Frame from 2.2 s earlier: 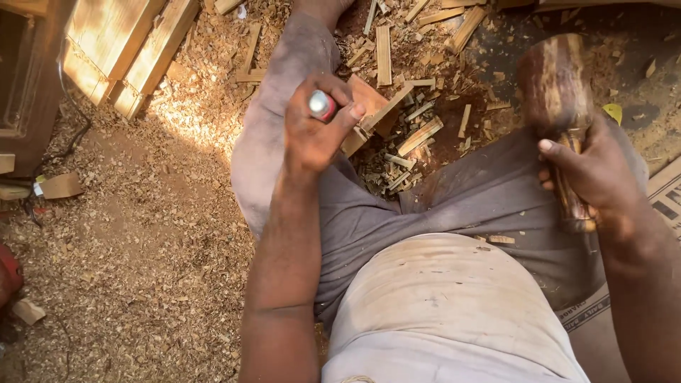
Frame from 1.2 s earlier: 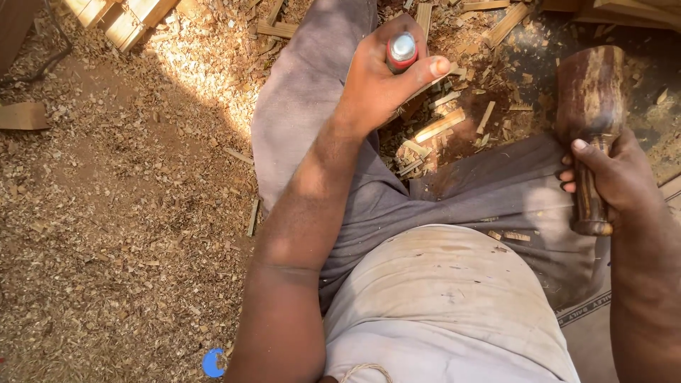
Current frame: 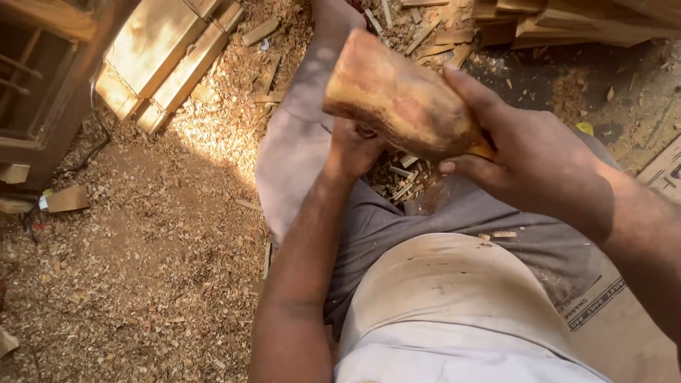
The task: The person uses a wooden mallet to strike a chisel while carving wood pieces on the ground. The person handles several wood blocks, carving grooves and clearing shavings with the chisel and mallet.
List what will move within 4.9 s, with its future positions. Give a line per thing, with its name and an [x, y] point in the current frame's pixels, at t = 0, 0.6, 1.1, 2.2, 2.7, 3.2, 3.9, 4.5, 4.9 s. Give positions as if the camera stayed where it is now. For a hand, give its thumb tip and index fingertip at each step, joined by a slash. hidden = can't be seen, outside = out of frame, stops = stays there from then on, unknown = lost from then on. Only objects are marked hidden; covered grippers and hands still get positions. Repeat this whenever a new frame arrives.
wooden mallet: [415, 110] [406, 138] [396, 127] [462, 118] [536, 127] [481, 131] [524, 134] [522, 145] [515, 137]
chisel with red and black handle: hidden hidden hidden [317, 115] [360, 98] [444, 129] [496, 147] [493, 158] [487, 153]
left hand: [396, 135]/[385, 104] [391, 139]/[380, 112] [385, 129]/[374, 111] [305, 88]/[312, 99] [388, 89]/[376, 89] [475, 126]/[459, 128] [376, 142]/[370, 140] [301, 147]/[289, 136] [295, 136]/[291, 138]
right hand: [447, 172]/[457, 65] [436, 178]/[424, 92] [442, 183]/[433, 87] [474, 173]/[486, 97] [520, 162]/[545, 125] [478, 175]/[459, 147] [516, 161]/[510, 144] [516, 168]/[514, 157] [510, 166]/[506, 155]

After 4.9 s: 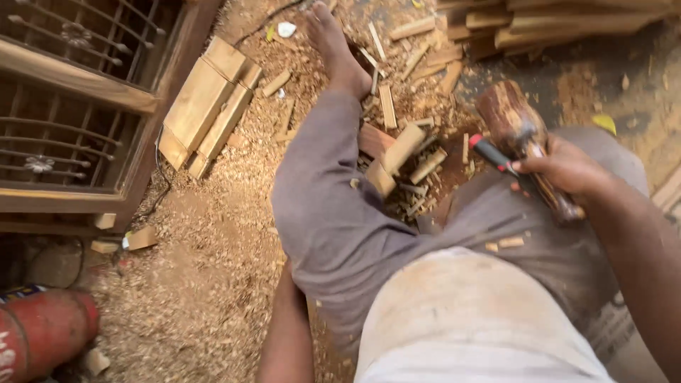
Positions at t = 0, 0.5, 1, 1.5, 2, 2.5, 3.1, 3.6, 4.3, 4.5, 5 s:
wooden mallet: [521, 136] [539, 134] [541, 142] [564, 149] [530, 129] [485, 127] [569, 128] [508, 107] [556, 108] [556, 105] [526, 113]
chisel with red and black handle: [495, 155] [510, 154] [514, 159] [530, 167] [499, 148] [452, 147] [415, 101] [423, 105] [413, 94] [415, 96] [399, 89]
grooved wooden board: [394, 160] [394, 160] [394, 160] [394, 160] [378, 134] [346, 109] stops
left hand: [314, 161]/[312, 163] [348, 218]/[343, 216] [319, 264]/[312, 259] [243, 250]/[233, 241] [399, 173]/[374, 125] [445, 144]/[456, 147] [425, 112]/[422, 86] [432, 120]/[431, 99] [425, 107]/[422, 79] [425, 111]/[422, 82] [414, 99]/[406, 72]
right hand: [519, 167]/[517, 155] [535, 161]/[536, 150] [530, 166]/[530, 154] [551, 179]/[551, 155] [521, 162]/[524, 133] [478, 167]/[489, 129] [556, 173]/[573, 151] [495, 141]/[521, 89] [554, 129]/[548, 118] [492, 146]/[505, 130] [517, 143]/[539, 103]

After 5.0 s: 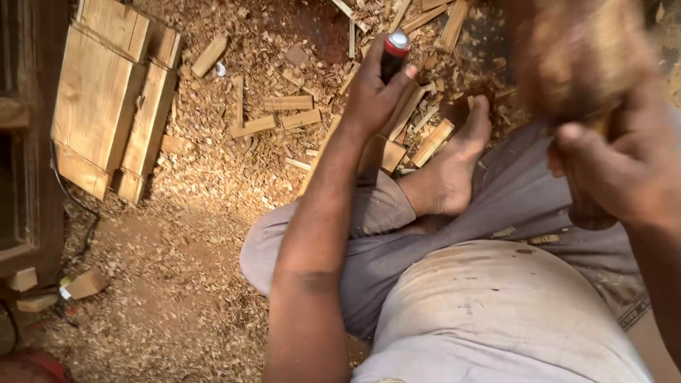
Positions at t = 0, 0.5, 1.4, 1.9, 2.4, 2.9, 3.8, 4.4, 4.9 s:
wooden mallet: [583, 85] [457, 57] [459, 67] [466, 61] [635, 79] [482, 59] [482, 46] [588, 53] [482, 53]
chisel with red and black handle: [393, 56] [393, 64] [392, 64] [372, 59] [372, 46] [359, 48] [350, 43] [360, 45] [364, 48]
left hand: [415, 68]/[399, 32] [415, 78]/[406, 45] [410, 74]/[401, 49] [386, 74]/[377, 43] [396, 61]/[383, 41] [376, 58]/[359, 30] [377, 55]/[356, 24] [386, 59]/[366, 28] [388, 64]/[369, 30]
right hand: [573, 127]/[601, 68] [479, 118]/[491, 62] [489, 109]/[513, 35] [479, 116]/[495, 30] [647, 83]/[623, 68] [485, 116]/[513, 4] [479, 94]/[499, 14] [587, 102]/[566, 64] [472, 93]/outside

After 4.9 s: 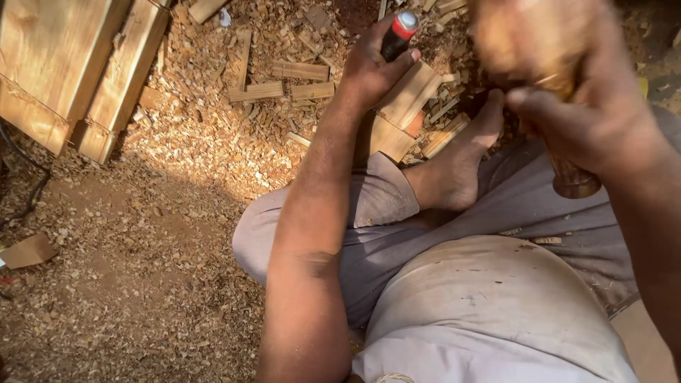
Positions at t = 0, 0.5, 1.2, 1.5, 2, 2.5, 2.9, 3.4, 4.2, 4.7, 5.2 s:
wooden mallet: [537, 59] [513, 66] [499, 63] [581, 55] [588, 74] [510, 74] [523, 73] [525, 84] [587, 85] [526, 73] [574, 136]
chisel with red and black handle: [398, 37] [400, 28] [409, 46] [414, 37] [396, 27] [394, 39] [422, 48] [438, 71] [449, 61] [450, 63] [354, 67]
left hand: [420, 57]/[406, 19] [419, 44]/[400, 9] [432, 61]/[419, 28] [435, 54]/[425, 30] [423, 45]/[400, 4] [423, 55]/[403, 19] [445, 64]/[435, 38] [460, 81]/[448, 52] [476, 77]/[463, 62] [475, 80]/[464, 67] [385, 71]/[370, 55]
right hand: [518, 96]/[565, 5] [499, 109]/[537, 15] [513, 120]/[537, 40] [524, 102]/[555, 36] [560, 117]/[602, 48] [506, 129]/[526, 35] [516, 131]/[540, 75] [530, 139]/[574, 52] [546, 137]/[627, 41] [523, 138]/[585, 66] [569, 181]/[613, 118]

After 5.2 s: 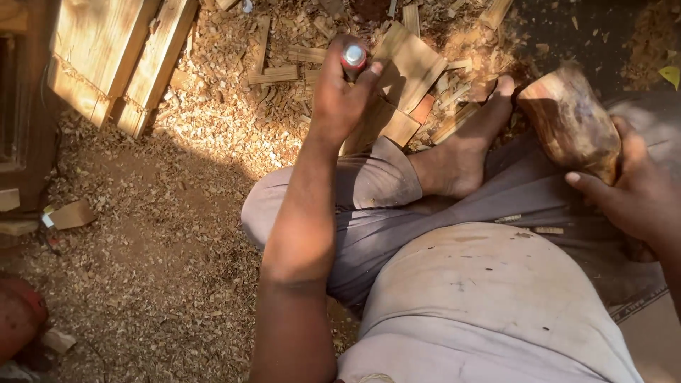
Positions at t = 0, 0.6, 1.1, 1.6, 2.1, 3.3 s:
wooden mallet: [578, 133] [556, 119] [533, 82] [407, 81] [518, 65] [457, 79]
chisel with red and black handle: [353, 61] [340, 58] [350, 70] [317, 81] [352, 84] [341, 78]
left hand: [383, 65]/[369, 49] [371, 54]/[357, 54] [381, 72]/[372, 66] [343, 62]/[343, 58] [379, 84]/[376, 71] [367, 72]/[358, 55]
right hand: [572, 178]/[619, 114] [554, 161]/[595, 105] [527, 150]/[570, 78] [430, 139]/[446, 52] [448, 151]/[491, 45] [468, 150]/[496, 67]

